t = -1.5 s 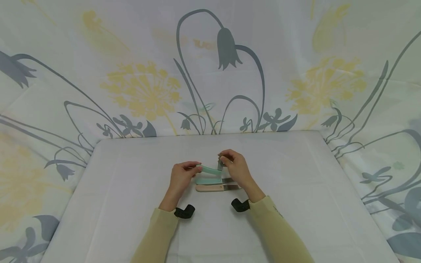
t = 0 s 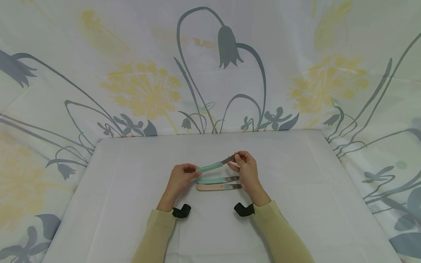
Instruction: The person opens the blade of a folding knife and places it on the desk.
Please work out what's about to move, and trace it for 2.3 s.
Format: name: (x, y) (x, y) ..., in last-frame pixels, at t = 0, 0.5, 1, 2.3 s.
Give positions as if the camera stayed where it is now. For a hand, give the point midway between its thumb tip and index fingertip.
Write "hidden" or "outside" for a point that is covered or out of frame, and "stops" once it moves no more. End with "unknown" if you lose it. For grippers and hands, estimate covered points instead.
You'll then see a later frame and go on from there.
mint green folding knife: (216, 165) (217, 165) (216, 165) (217, 175)
right hand: (236, 154) (237, 154) (237, 157) (239, 170)

